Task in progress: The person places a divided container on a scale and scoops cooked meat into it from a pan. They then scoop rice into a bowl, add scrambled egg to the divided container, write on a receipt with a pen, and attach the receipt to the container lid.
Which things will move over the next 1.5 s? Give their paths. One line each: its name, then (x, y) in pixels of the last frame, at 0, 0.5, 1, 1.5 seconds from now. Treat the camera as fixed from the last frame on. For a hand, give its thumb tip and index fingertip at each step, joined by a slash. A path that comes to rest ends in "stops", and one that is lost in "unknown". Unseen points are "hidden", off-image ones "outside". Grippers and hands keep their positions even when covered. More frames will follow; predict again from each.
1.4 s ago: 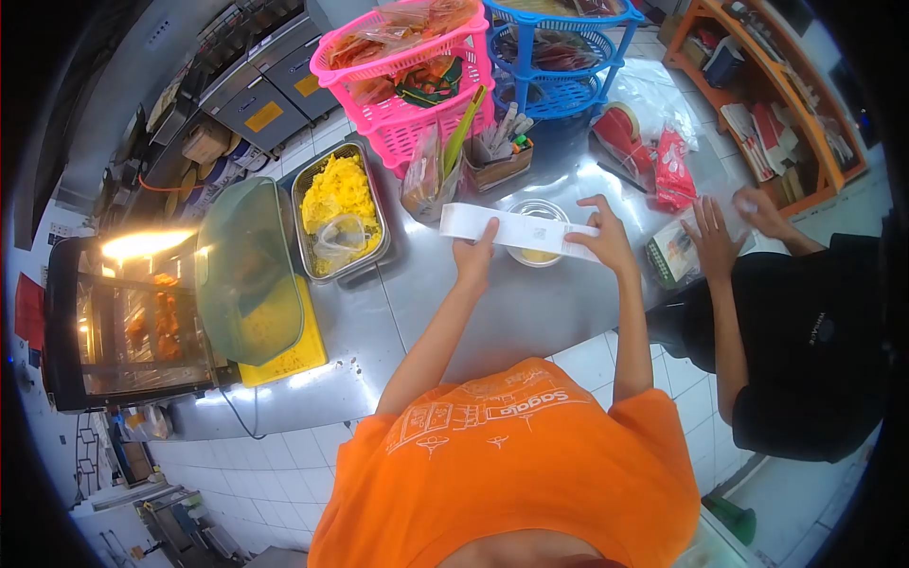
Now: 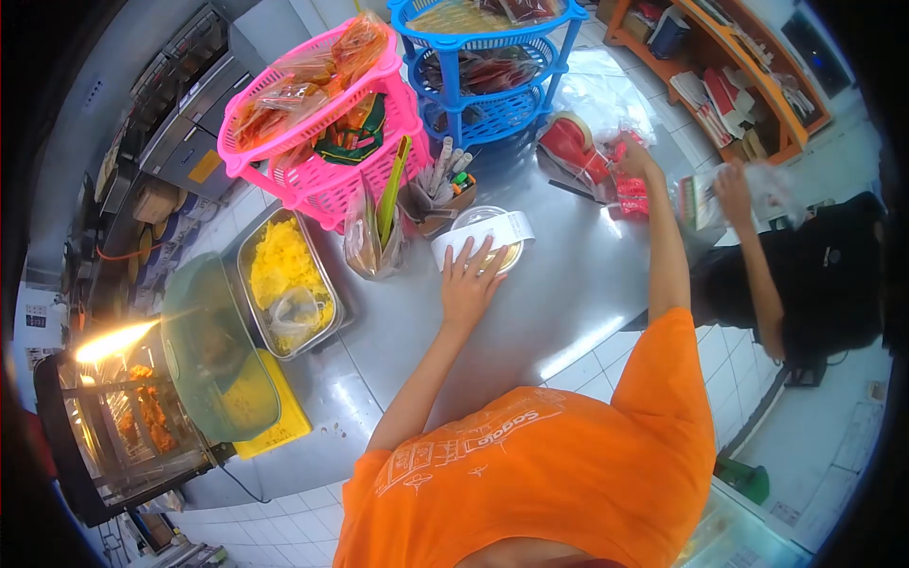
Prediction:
right hand: (615, 165)/(612, 141) (628, 166)/(632, 147) (503, 251)/(522, 221) (508, 262)/(546, 224)

